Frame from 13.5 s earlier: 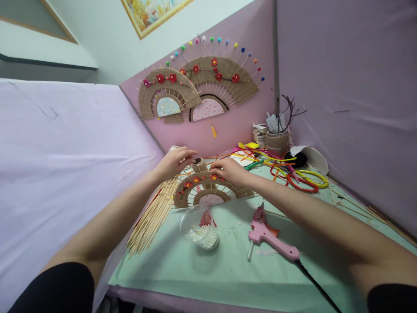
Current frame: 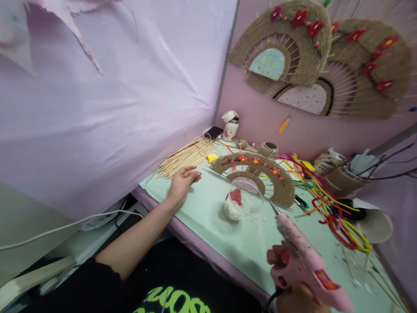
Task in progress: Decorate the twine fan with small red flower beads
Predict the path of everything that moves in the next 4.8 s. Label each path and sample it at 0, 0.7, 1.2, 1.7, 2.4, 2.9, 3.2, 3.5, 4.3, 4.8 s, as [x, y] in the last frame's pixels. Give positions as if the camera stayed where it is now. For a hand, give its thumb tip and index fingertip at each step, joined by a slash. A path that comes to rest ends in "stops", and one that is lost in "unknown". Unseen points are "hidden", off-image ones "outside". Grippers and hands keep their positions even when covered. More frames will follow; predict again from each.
pink hot glue gun: [303, 259] [271, 238] stops
left hand: [201, 172]/[196, 167] [206, 161]/[202, 157] [207, 162]/[204, 158] [210, 164]/[206, 159] [209, 163]/[206, 159] [209, 163]/[206, 159] [209, 163]/[206, 159] [206, 161]/[205, 159] [204, 164]/[204, 166] [204, 164]/[204, 166]
right hand: [288, 263]/[275, 223] [277, 252]/[282, 234] [301, 188]/[303, 180] [297, 190]/[298, 181] stops

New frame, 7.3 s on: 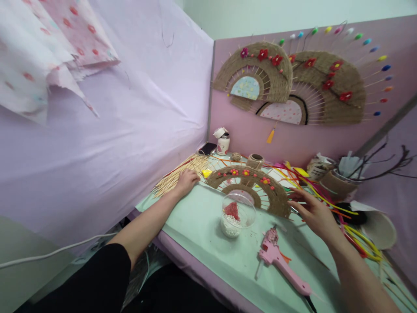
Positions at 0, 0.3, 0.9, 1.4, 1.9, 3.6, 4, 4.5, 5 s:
left hand: [200, 179]/[200, 181] [199, 179]/[200, 181] [199, 179]/[200, 181] [199, 179]/[200, 181] [199, 179]/[200, 181] [251, 238]/[243, 225] [240, 217]/[242, 218] [241, 209]/[241, 217] [271, 270]/[271, 273]

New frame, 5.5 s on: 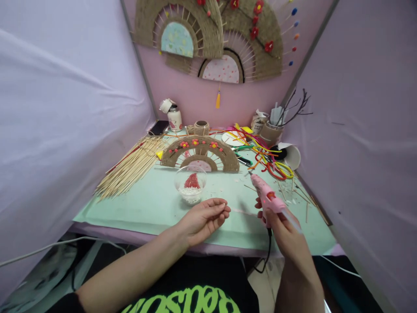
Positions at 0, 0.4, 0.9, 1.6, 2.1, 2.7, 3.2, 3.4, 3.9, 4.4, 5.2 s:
pink hot glue gun: [267, 197] [260, 202] [219, 183] [236, 188] [243, 209] [239, 217] [235, 221] stops
clear plastic cup of white beads: [191, 186] [191, 186] [187, 185] [175, 176] stops
small white bead: [226, 205] hidden hidden [204, 201] [213, 188] [209, 188] [207, 188] [207, 190] [208, 192] stops
left hand: [225, 207]/[224, 203] [219, 209]/[216, 214] [197, 203]/[193, 207] [201, 202]/[199, 199] [211, 190]/[210, 187] [207, 186]/[207, 189] [206, 186]/[207, 190] [206, 186]/[207, 191] [205, 187]/[209, 193] stops
right hand: [264, 206]/[257, 202] [260, 210]/[247, 202] [217, 187]/[212, 183] [237, 193]/[227, 190] [246, 220]/[233, 211] [239, 228]/[226, 222] [230, 234]/[220, 225] [231, 236]/[221, 228] [233, 236]/[221, 230] stops

